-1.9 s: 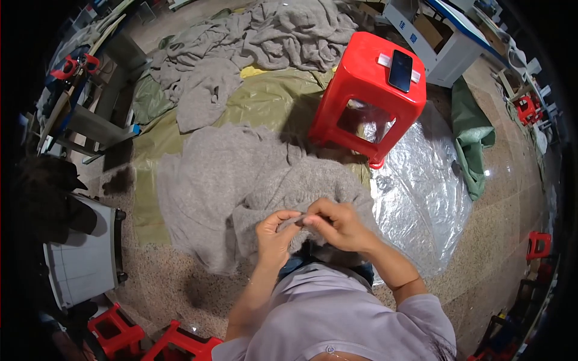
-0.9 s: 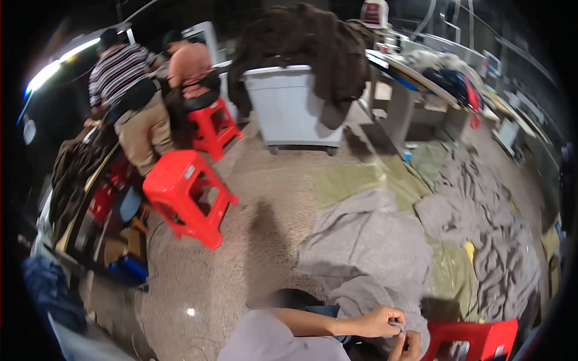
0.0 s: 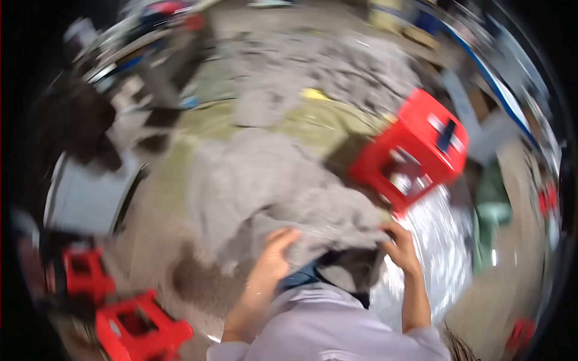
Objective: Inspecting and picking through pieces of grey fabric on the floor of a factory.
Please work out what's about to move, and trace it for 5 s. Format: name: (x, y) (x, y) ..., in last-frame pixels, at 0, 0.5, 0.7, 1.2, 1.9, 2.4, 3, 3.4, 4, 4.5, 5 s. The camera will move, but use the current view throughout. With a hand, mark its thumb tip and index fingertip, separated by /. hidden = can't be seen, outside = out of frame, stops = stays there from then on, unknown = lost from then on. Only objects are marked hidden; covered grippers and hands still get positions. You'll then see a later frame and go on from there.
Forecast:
grey knit garment: (321, 226) (350, 220) (344, 217) (338, 217) (329, 219) (328, 215) (334, 220) (344, 219) (337, 216) stops
left hand: (296, 243)/(296, 233) (325, 236)/(327, 237) (324, 240)/(324, 237) (314, 244)/(316, 238) (294, 233)/(298, 231) (309, 244)/(310, 238) (283, 232)/(288, 224) (294, 228)/(301, 229) (314, 236)/(316, 235) (311, 245)/(311, 240) (313, 252)/(324, 226)
right hand: (381, 244)/(378, 228) (346, 259)/(344, 248) (339, 251)/(338, 243) (332, 256)/(334, 245) (357, 233)/(352, 225) (320, 232)/(323, 234) (356, 252)/(352, 234) (392, 252)/(385, 228) (328, 256)/(327, 245) (326, 253)/(325, 243) (330, 261)/(328, 248)

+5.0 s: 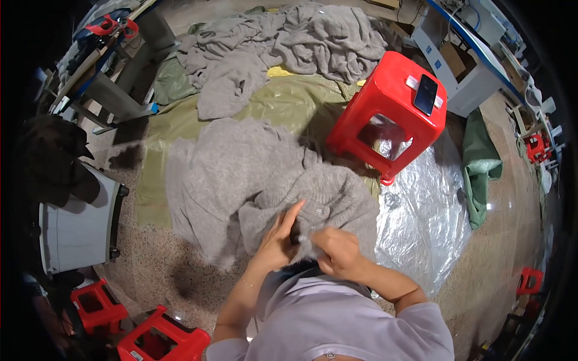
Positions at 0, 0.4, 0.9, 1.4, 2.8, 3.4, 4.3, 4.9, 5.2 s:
grey knit garment: (312, 200) (313, 213) (447, 246) (378, 121) (178, 73) stops
grey knit garment: (224, 171) (224, 171) (224, 171) (224, 171) (197, 171) (306, 111) (311, 208) stops
left hand: (301, 241)/(306, 212) (353, 272)/(365, 263) (283, 223)/(285, 219) (254, 233)/(255, 230) (159, 209)/(152, 186) unknown
right hand: (319, 250)/(313, 239) (359, 230)/(346, 204) (373, 253)/(374, 241) (336, 12)/(329, 4) (245, 224)/(239, 192) (236, 246)/(247, 183) (371, 226)/(380, 207) (368, 219)/(369, 212) (405, 214)/(403, 209)

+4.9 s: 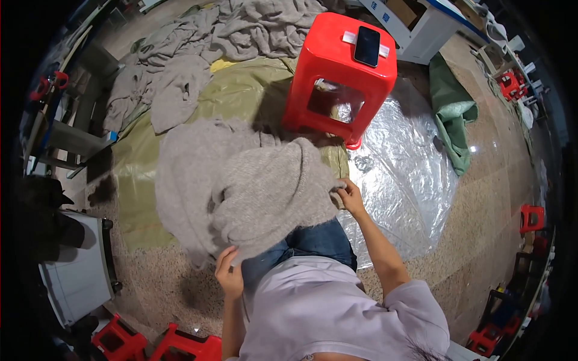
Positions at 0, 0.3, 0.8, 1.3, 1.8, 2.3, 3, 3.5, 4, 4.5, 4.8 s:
grey knit garment: (273, 194) (267, 192) (267, 207) (256, 191) (254, 190) (261, 184) (257, 188) stops
left hand: (238, 260)/(236, 250) (214, 256)/(210, 251) (258, 241)/(257, 233) (251, 237)/(251, 228) (248, 231)/(246, 222) (233, 210)/(231, 204) (244, 230)/(247, 226) (254, 237)/(254, 229) (253, 238)/(252, 234) (247, 238)/(246, 226) (243, 228)/(248, 226)
right hand: (337, 189)/(335, 181) (372, 176)/(369, 171) (313, 313)/(300, 315) (264, 240)/(257, 234) (264, 236)/(253, 227) (271, 238)/(254, 227) (257, 235)/(255, 231) (269, 242)/(263, 236) (265, 242)/(267, 236) (279, 212)/(278, 202) (262, 217)/(259, 200)

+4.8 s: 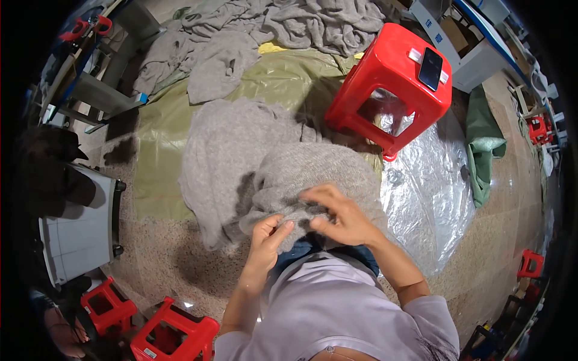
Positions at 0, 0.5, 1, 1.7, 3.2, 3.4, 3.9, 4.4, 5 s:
left hand: (290, 223)/(294, 222) (305, 234)/(303, 232) (298, 223)/(296, 218) (265, 223)/(271, 212) (302, 223)/(306, 223) (302, 222)/(305, 222) (301, 223)/(300, 219) (301, 231)/(300, 228) (300, 230)/(301, 221)
right hand: (317, 216)/(315, 198) (305, 221)/(309, 223) (303, 223)/(307, 222) (365, 215)/(362, 209) (325, 241)/(318, 232) (326, 235)/(322, 224) (321, 234)/(314, 228) (319, 240)/(314, 233) (323, 225)/(322, 218)

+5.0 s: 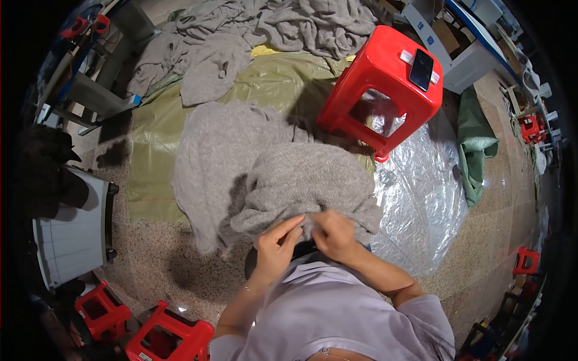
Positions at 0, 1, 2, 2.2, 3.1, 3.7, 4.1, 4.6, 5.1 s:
grey knit garment: (307, 184) (311, 184) (318, 188) (318, 187) (313, 184) (311, 184) (306, 190) (311, 185) (315, 188)
left hand: (294, 229)/(295, 220) (284, 220)/(283, 215) (297, 220)/(300, 219) (303, 225)/(307, 223) (298, 230)/(296, 224) (296, 229)/(297, 222) (260, 239)/(262, 237) (297, 236)/(298, 226) (258, 217)/(258, 207)
right hand: (316, 223)/(316, 216) (292, 229)/(295, 224) (350, 242)/(344, 234) (321, 242)/(318, 234) (322, 235)/(310, 224) (313, 232)/(313, 226) (347, 224)/(347, 217) (304, 223)/(306, 222) (330, 228)/(330, 218)

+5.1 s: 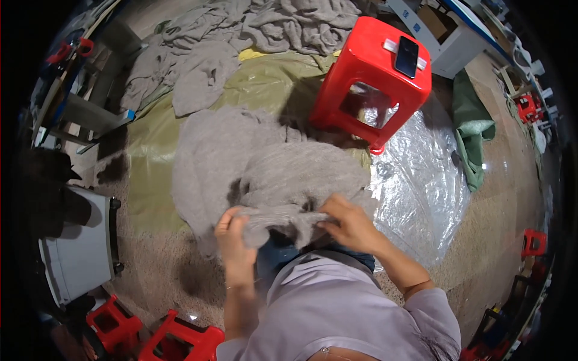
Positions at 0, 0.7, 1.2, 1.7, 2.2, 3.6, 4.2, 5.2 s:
grey knit garment: (303, 188) (303, 186) (300, 185) (300, 185) (299, 184) (425, 214) (352, 101) hidden
left hand: (249, 221)/(248, 212) (286, 223)/(289, 221) (292, 225)/(294, 224) (287, 233)/(284, 227) (284, 220)/(285, 216) (348, 231)/(361, 200) (242, 225)/(240, 218) (216, 217)/(215, 217)
right hand: (322, 226)/(321, 216) (318, 240)/(311, 233) (312, 237)/(306, 229) (308, 233)/(298, 222) (304, 227)/(303, 217) (530, 207)/(555, 191) outside (313, 166)/(307, 154)

